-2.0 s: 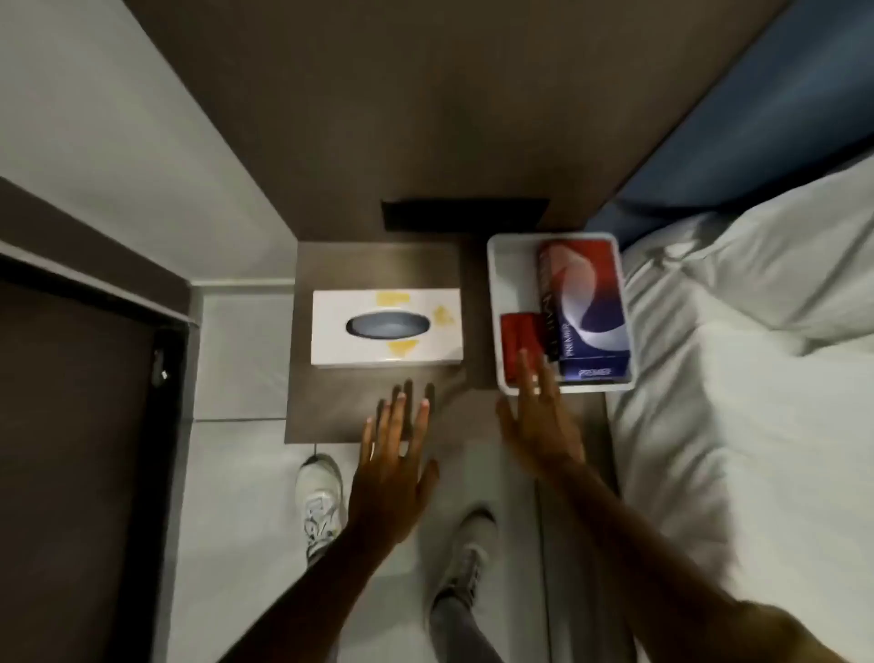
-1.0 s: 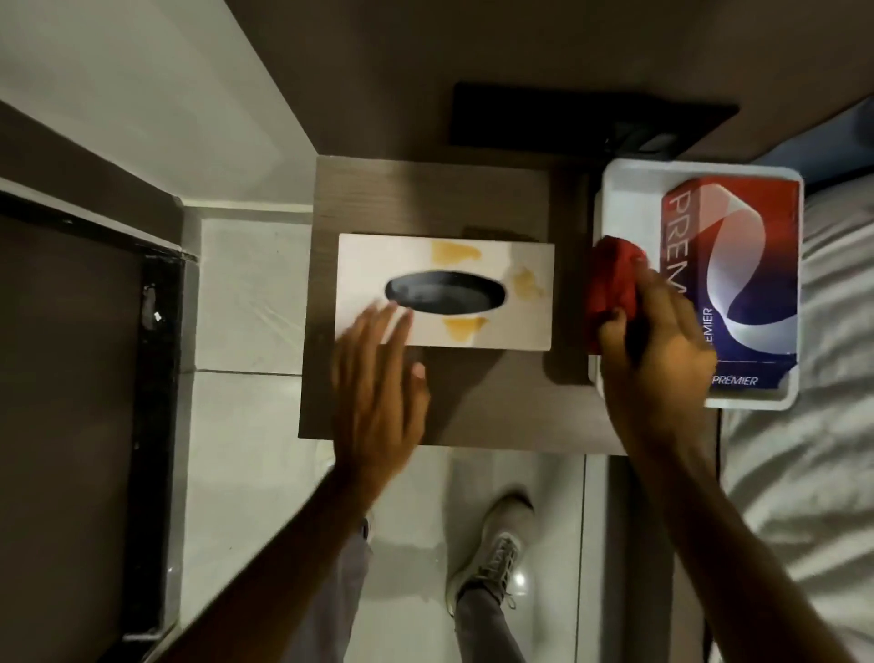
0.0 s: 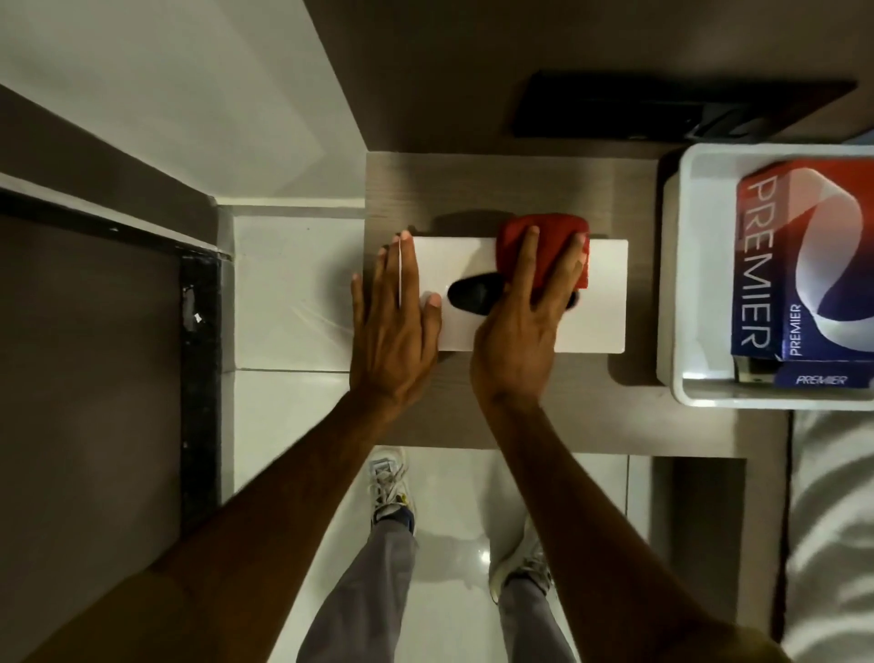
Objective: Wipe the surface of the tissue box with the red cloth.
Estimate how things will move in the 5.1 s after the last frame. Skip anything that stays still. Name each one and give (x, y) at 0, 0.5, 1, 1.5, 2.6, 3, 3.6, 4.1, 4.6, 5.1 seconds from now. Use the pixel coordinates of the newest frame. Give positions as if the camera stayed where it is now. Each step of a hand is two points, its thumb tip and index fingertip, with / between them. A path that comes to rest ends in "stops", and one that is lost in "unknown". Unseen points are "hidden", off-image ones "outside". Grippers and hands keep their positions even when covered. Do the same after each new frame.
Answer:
red cloth: (542, 252) (468, 236) (499, 246) (477, 243) (504, 307) (509, 294) (500, 313) (486, 255) (525, 248) (506, 295)
right hand: (504, 307)/(539, 236) (437, 291)/(461, 225) (444, 247)/(483, 200) (435, 257)/(455, 206) (475, 312)/(506, 264) (475, 299)/(513, 258) (483, 345)/(503, 288) (462, 291)/(483, 226) (517, 289)/(522, 214) (490, 334)/(507, 274)

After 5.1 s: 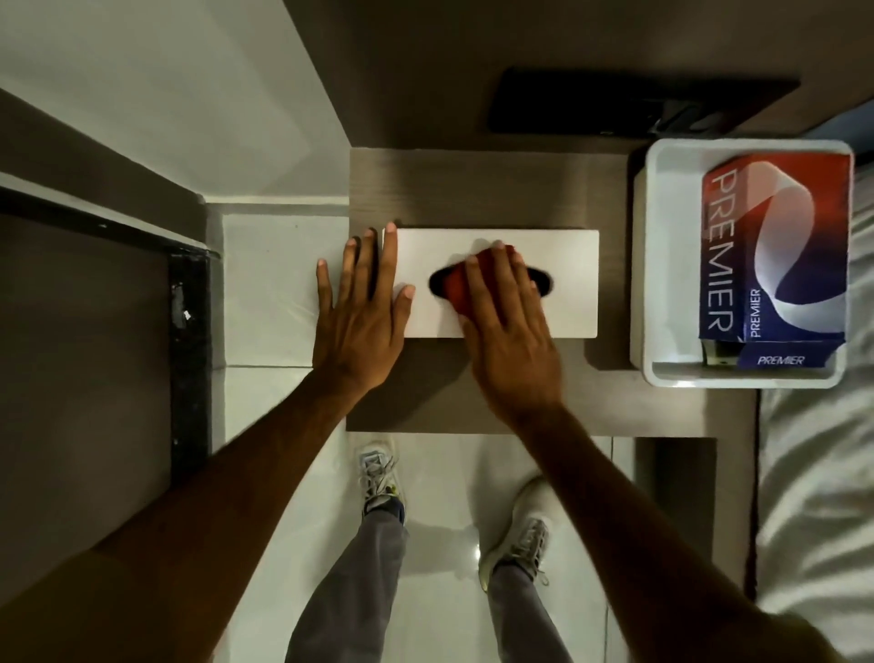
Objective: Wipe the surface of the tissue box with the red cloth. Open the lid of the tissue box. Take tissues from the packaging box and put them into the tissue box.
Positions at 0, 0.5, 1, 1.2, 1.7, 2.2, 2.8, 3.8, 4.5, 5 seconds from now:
red cloth: (483, 283) (490, 285) (579, 281) (517, 289) (712, 310) (687, 319) (680, 329) stops
white tissue box lid with oval slot: (490, 283) (490, 283) (490, 283) (490, 283) (490, 283) (490, 283) (489, 282) (496, 340) (466, 368) (480, 372)
left hand: (408, 286)/(386, 234) (407, 284)/(384, 234) (410, 287)/(383, 240) (408, 288)/(380, 239) (422, 284)/(392, 233) (443, 285)/(380, 268) (438, 270)/(378, 255) (444, 329)/(386, 310) (436, 369)/(365, 332) (642, 394)/(636, 358)
right hand: (470, 321)/(484, 263) (483, 326)/(487, 263) (544, 303)/(579, 252) (514, 338)/(516, 269) (710, 326)/(750, 294) (685, 316)/(688, 298) (540, 277)/(600, 271) (555, 336)/(603, 325) (613, 353)/(639, 320) (764, 358)/(798, 308)

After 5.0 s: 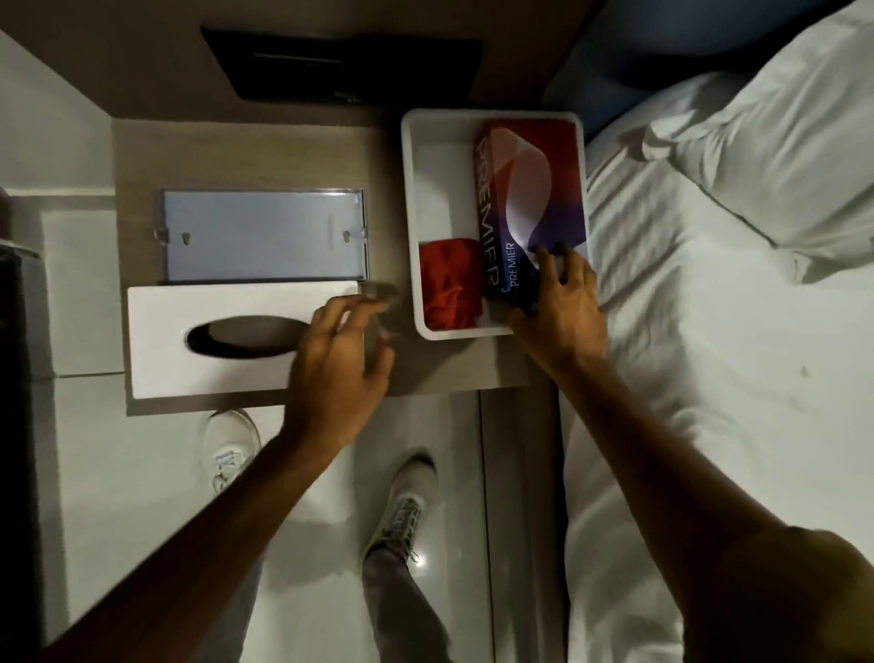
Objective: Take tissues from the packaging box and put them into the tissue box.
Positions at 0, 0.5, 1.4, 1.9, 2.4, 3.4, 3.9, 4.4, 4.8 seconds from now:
red and blue Premier tissue carton: (533, 212) (546, 210) (561, 210) (568, 200) (544, 201) (523, 209) stops
stack of white tissues: hidden (547, 262) (547, 262) (548, 224) (560, 280) (239, 248) (226, 227) (262, 235) (265, 230)
left hand: (381, 338)/(379, 306) (579, 269)/(527, 197) (515, 239)/(541, 186) (525, 239)/(549, 186) (516, 306)/(534, 255) (117, 287)/(132, 199) (156, 219)/(150, 216) (180, 235)/(186, 237) (141, 234)/(139, 204)
right hand: (509, 302)/(537, 256) (596, 249)/(602, 222) (659, 261)/(670, 225) (543, 246)/(554, 203) (585, 316)/(583, 287) (309, 221)/(334, 174) (287, 198)/(293, 215) (326, 228)/(339, 219) (322, 203)/(339, 203)

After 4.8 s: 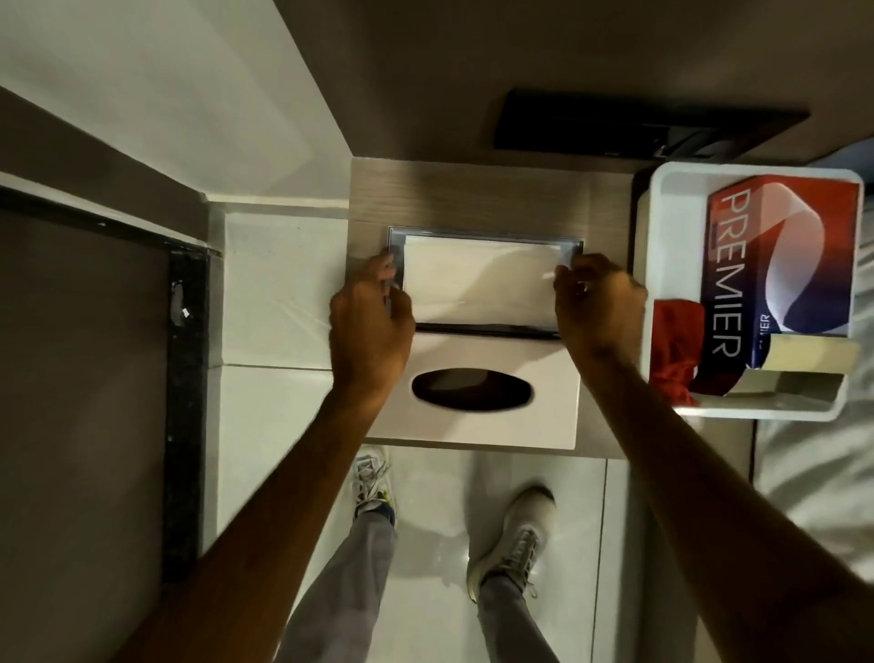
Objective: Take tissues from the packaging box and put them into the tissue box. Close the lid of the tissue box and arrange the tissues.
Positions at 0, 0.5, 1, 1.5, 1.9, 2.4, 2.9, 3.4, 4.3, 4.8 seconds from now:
white tissue box lid with oval slot: (471, 390) (478, 392) (490, 287) (494, 276) stops
left hand: (396, 285)/(393, 254) (424, 385)/(374, 354) (436, 274)/(380, 251) (439, 264)/(385, 246) (441, 265)/(386, 244) (441, 266)/(385, 245) (442, 264)/(383, 242) (441, 271)/(385, 242) (439, 298)/(400, 245) (439, 299)/(401, 246)
right hand: (566, 264)/(574, 260) (525, 392)/(572, 383) (541, 280)/(592, 272) (545, 267)/(597, 254) (541, 267)/(594, 254) (541, 266)/(593, 258) (543, 265)/(597, 256) (541, 269)/(594, 256) (483, 290)/(489, 276) (487, 269)/(496, 266)

